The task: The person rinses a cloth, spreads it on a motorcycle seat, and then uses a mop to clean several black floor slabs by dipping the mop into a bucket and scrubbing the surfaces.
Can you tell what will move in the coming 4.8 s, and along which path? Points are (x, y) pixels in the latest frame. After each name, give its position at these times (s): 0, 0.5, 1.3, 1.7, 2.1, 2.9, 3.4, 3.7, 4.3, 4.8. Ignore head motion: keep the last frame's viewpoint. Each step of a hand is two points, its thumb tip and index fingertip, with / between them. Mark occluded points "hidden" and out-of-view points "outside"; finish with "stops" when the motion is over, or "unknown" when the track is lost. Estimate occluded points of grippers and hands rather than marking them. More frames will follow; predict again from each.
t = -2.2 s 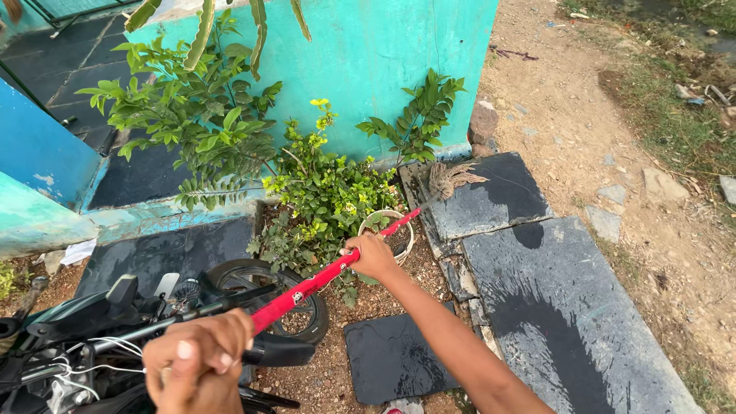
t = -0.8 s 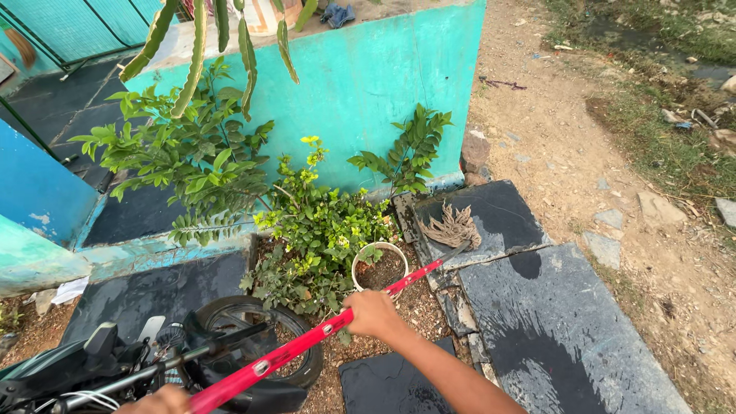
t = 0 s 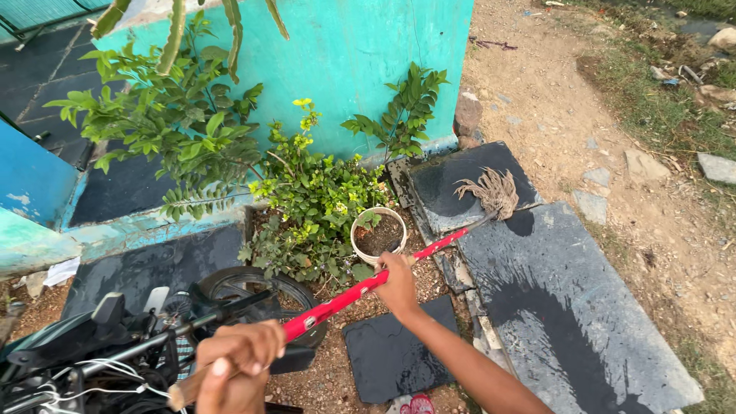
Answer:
red-handled string mop: (375, 281) (333, 303) (321, 344) (389, 307) (442, 256) (447, 234) (425, 310) (426, 361) (486, 330) (498, 313)
left hand: (219, 369)/(243, 376) outside outside outside (413, 344)/(405, 350) (410, 293)/(403, 302) (337, 409)/(340, 400) outside outside (461, 412)/(443, 409)
right hand: (373, 279)/(382, 270) (330, 284)/(333, 281) (329, 334)/(338, 330) (390, 293)/(392, 289) (434, 249)/(434, 241) (435, 231)/(442, 229) (425, 297)/(428, 286) (432, 332)/(436, 333) (471, 306)/(481, 306) (481, 296)/(484, 292)

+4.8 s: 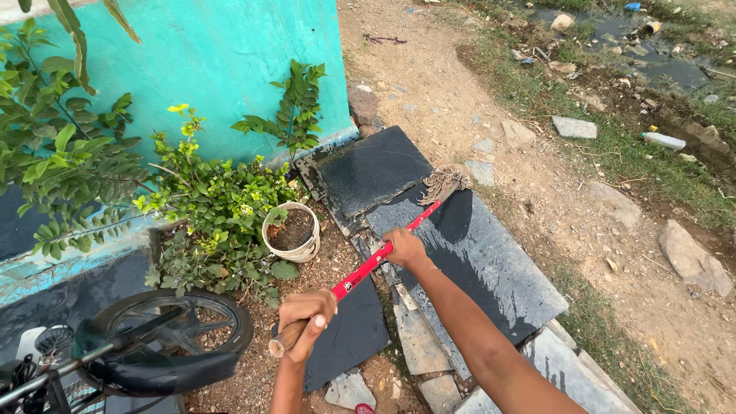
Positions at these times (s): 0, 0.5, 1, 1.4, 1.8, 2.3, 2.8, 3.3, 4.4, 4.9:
red-handled string mop: (383, 252) (367, 297) (342, 358) (350, 342) (362, 318) (288, 259) (303, 298) (303, 269) (252, 395) outside
left hand: (324, 323)/(321, 331) (252, 406)/(260, 399) outside (137, 354)/(170, 370) (116, 307)/(143, 332) (29, 400)/(46, 407) outside outside outside outside
right hand: (384, 248)/(387, 245) (374, 286)/(377, 285) (363, 335)/(364, 331) (363, 338)/(370, 321) (378, 313)/(382, 294) (306, 260)/(303, 247) (306, 302)/(317, 300) (301, 264)/(315, 265) (279, 341)/(293, 337) (299, 390)/(302, 390)

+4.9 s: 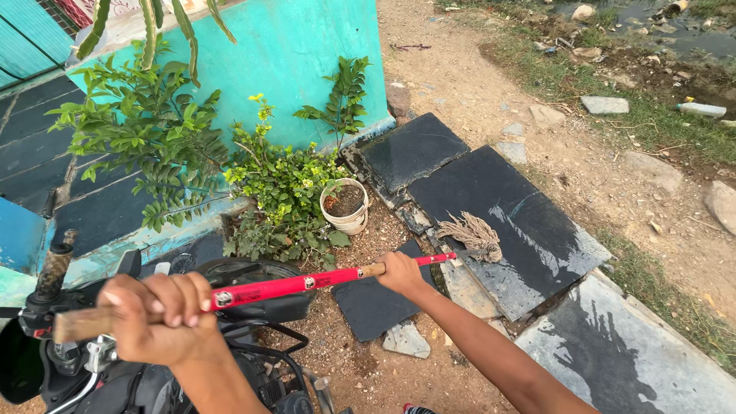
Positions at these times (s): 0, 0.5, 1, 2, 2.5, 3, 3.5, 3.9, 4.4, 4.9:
red-handled string mop: (370, 270) (471, 256) (490, 261) (536, 306) (456, 360) (417, 359) (455, 373) outside outside outside
left hand: (109, 291)/(153, 311) (381, 299)/(381, 316) (379, 343)/(385, 345) (444, 404)/(450, 398) outside outside outside outside outside outside
right hand: (378, 270)/(380, 272) (458, 259)/(459, 253) (460, 264)/(466, 265) (509, 296)/(513, 292) (435, 324)/(444, 331) (398, 331)/(409, 330) (417, 335)/(423, 334) (460, 409)/(465, 408) outside outside

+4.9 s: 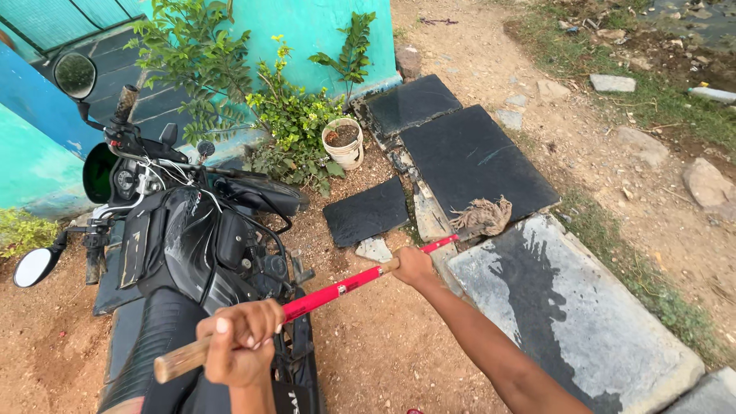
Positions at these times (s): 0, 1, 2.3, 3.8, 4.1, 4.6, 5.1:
red-handled string mop: (389, 266) (367, 368) (452, 289) (433, 366) (416, 343) (372, 354) (354, 327)
left hand: (223, 323)/(239, 348) (67, 389)/outside (341, 346)/(340, 355) (252, 410)/outside outside outside outside
right hand: (390, 265)/(396, 265) (388, 354)/(389, 350) (457, 285)/(456, 282) (443, 329)/(449, 334) (420, 308)/(428, 311) (376, 313)/(383, 322) (351, 297)/(361, 306)

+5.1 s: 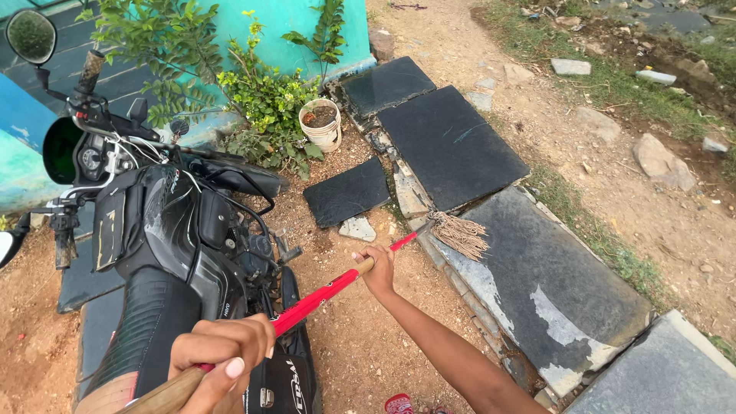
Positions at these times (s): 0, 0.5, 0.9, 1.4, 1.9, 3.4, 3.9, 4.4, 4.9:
red-handled string mop: (365, 266) (346, 302) (322, 372) outside outside outside outside outside outside
left hand: (230, 373)/(210, 382) outside outside outside outside outside unknown
right hand: (352, 255)/(362, 262) (347, 293)/(350, 290) (337, 342)/(344, 338) (333, 395)/(338, 386) (370, 390)/(375, 384) (426, 413)/(430, 412) outside outside outside

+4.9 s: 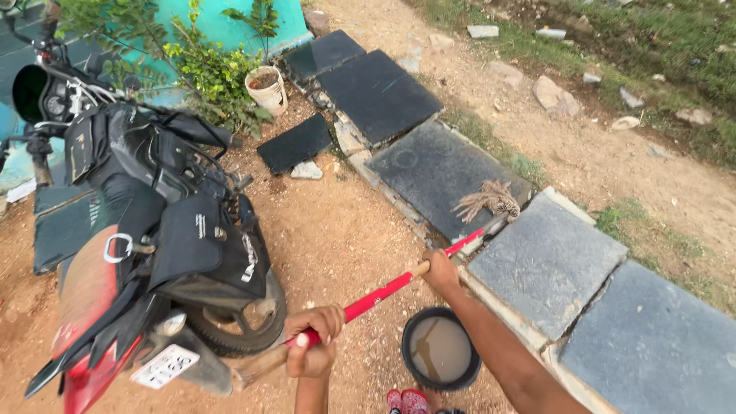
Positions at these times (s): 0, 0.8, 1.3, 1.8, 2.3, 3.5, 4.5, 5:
red-handled string mop: (420, 269) (385, 402) outside (558, 380) (636, 312) (655, 339) (544, 369) (630, 366)
left hand: (305, 341)/(322, 343) outside outside outside outside outside outside outside
right hand: (417, 270)/(424, 265) (388, 365)/(390, 361) (452, 385)/(453, 376) (509, 347)/(508, 342) (566, 285)/(567, 281) (590, 313)/(581, 306) (513, 352)/(510, 349) (568, 338)/(576, 337)

